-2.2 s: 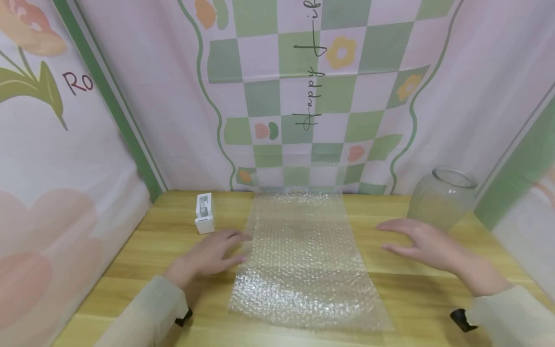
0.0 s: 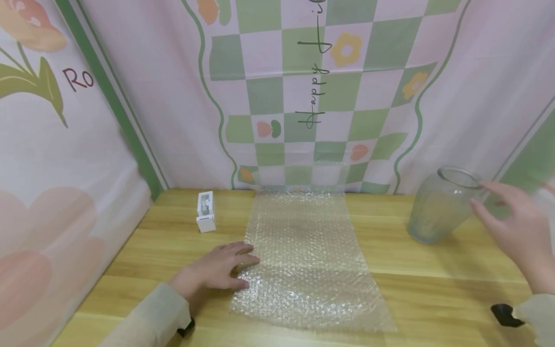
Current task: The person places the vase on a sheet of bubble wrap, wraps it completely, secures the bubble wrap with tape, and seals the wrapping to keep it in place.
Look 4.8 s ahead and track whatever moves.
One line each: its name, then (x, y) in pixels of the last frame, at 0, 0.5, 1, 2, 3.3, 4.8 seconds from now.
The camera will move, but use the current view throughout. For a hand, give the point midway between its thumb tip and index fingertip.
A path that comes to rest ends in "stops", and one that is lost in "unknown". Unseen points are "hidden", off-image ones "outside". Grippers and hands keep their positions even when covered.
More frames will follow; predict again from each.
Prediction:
clear ribbed glass vase: (443, 204) (443, 204) (443, 204) (443, 205) (440, 208) (419, 209)
right hand: (488, 193) (483, 187) (474, 191) (471, 200) (464, 199) (447, 202)

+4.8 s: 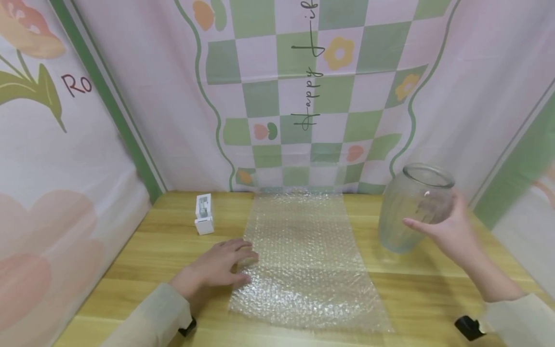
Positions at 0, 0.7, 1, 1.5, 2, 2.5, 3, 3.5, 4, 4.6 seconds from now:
clear ribbed glass vase: (414, 208) (393, 217) (384, 220) (368, 225) (349, 232) (337, 238) (330, 240) (325, 243) (322, 243) (320, 254)
left hand: (266, 267) (265, 260) (268, 257) (275, 256) (288, 256) (295, 253) (307, 255) (315, 262) (319, 262) (309, 269)
right hand: (442, 201) (423, 210) (407, 212) (391, 218) (373, 224) (361, 231) (354, 234) (348, 236) (344, 237) (354, 237)

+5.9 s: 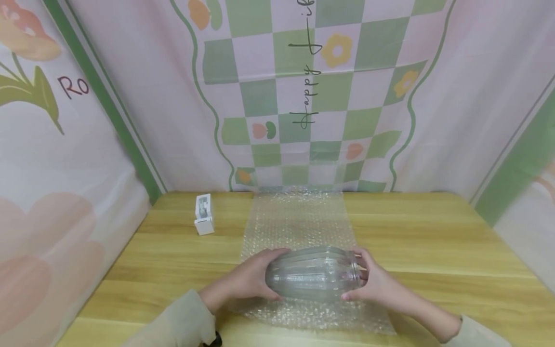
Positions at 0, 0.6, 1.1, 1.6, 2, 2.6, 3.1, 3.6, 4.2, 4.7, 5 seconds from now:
left hand: (297, 273) (298, 274) (314, 284) unknown
right hand: (357, 272) (353, 273) (352, 273) (347, 278) (348, 305) (349, 290) (340, 280) (340, 273) (340, 271) stops

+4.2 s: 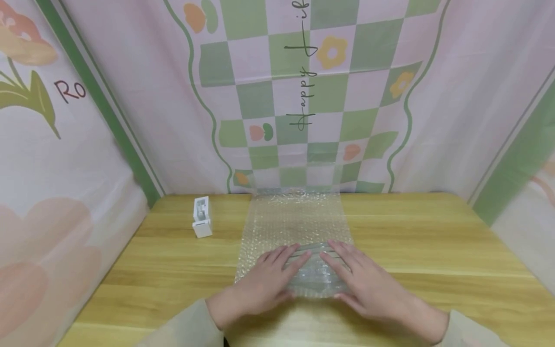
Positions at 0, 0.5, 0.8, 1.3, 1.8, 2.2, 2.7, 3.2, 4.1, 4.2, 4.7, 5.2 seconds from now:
left hand: (316, 273) (313, 271) (313, 272) (315, 273) (317, 269) (316, 268) (314, 264) (315, 262) (315, 258) (314, 257) (311, 254) (312, 253)
right hand: (338, 272) (338, 270) (339, 270) (340, 272) (341, 268) (341, 267) (340, 262) (342, 258) (343, 256) (342, 254) (340, 252) (340, 250)

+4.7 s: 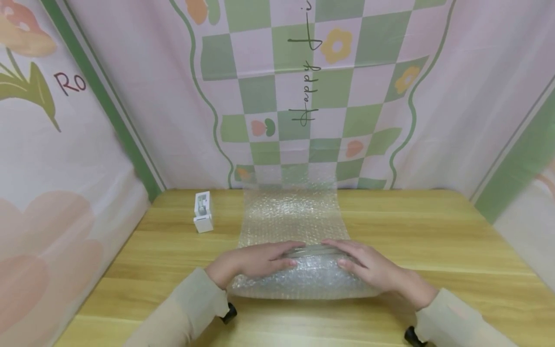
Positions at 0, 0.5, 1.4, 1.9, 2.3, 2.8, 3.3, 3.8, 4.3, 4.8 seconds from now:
clear ribbed glass vase: (316, 271) (315, 269) (316, 266) (316, 263) (317, 262) (317, 261) (315, 260) stops
left hand: (312, 251) (314, 251) (312, 259) (314, 265) (309, 265) (309, 261) (307, 260) stops
right hand: (342, 250) (342, 248) (341, 243) (343, 241) (343, 239) (344, 238) (345, 237) (341, 261) stops

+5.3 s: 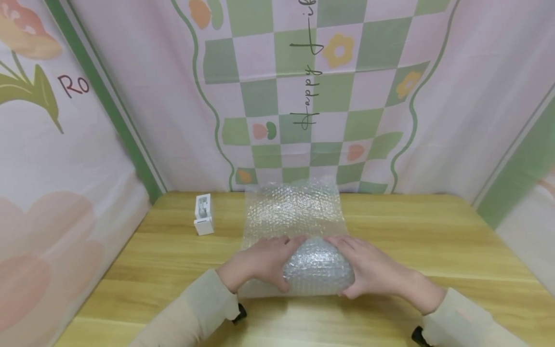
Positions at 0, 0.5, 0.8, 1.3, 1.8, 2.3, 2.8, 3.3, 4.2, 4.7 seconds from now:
right hand: (343, 265) (345, 269) (346, 266) (345, 261) (344, 260) (344, 256) (342, 253) (345, 255) (345, 256) (347, 251)

